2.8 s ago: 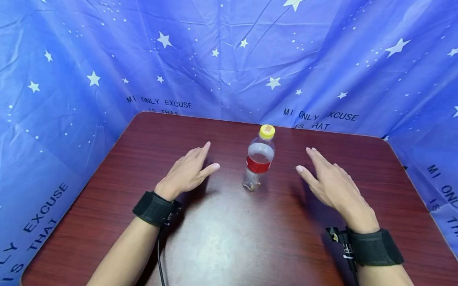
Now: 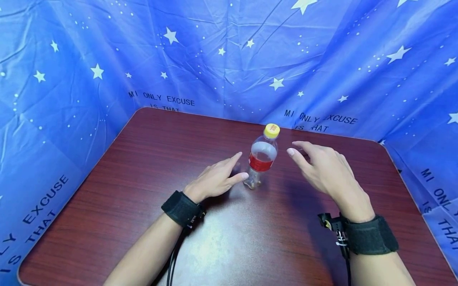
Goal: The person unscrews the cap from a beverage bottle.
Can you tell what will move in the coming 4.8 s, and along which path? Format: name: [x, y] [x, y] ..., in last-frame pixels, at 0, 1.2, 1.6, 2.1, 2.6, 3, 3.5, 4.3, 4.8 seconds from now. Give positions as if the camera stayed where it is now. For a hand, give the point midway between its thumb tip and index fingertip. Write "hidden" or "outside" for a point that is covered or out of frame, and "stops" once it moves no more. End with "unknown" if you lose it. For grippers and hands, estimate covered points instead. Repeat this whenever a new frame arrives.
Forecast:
clear plastic bottle with red label: [262, 158] [262, 158] [262, 158] [262, 158] [262, 159] [260, 157] [255, 155] stops
yellow bottle cap: [272, 130] [272, 130] [272, 130] [272, 130] [271, 133] [275, 130] [277, 131] [281, 136] [280, 138]
left hand: [250, 163] [256, 160] [262, 160] [266, 162] [267, 163] [263, 161] [257, 160] [252, 159] [252, 162]
right hand: [297, 146] [292, 138] [289, 130] [286, 127] [278, 124] [277, 126] [277, 129] [284, 141] [282, 139]

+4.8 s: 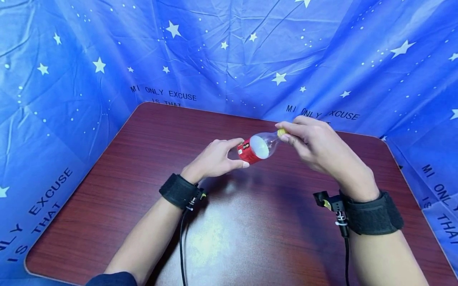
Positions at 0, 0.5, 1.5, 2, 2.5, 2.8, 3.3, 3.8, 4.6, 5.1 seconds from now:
yellow bottle cap: [283, 133] [286, 132] [286, 131] [286, 137] [286, 134] [287, 138] [289, 136] [287, 140] [294, 130] [296, 133]
right hand: [285, 133] [289, 129] [287, 131] [291, 135] [289, 131] [290, 130] [288, 135] [290, 138] [294, 131] [296, 133]

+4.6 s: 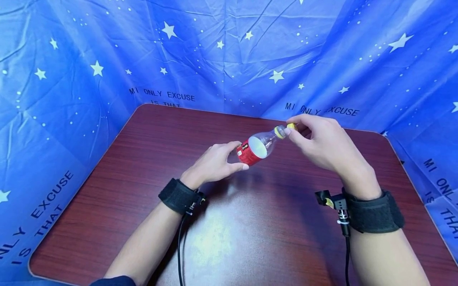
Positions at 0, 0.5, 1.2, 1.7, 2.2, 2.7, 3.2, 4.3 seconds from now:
clear plastic bottle with red label: [253, 149] [250, 145] [246, 141] [243, 138] [241, 138] [240, 139] stops
yellow bottle cap: [291, 128] [293, 130] [296, 138] [301, 146] [302, 152] [302, 158] [304, 165] [304, 176]
left hand: [251, 156] [248, 151] [246, 148] [245, 148] [245, 143] [244, 146] stops
right hand: [291, 129] [293, 131] [297, 138] [303, 147] [303, 152] [304, 158] [305, 165] [305, 176]

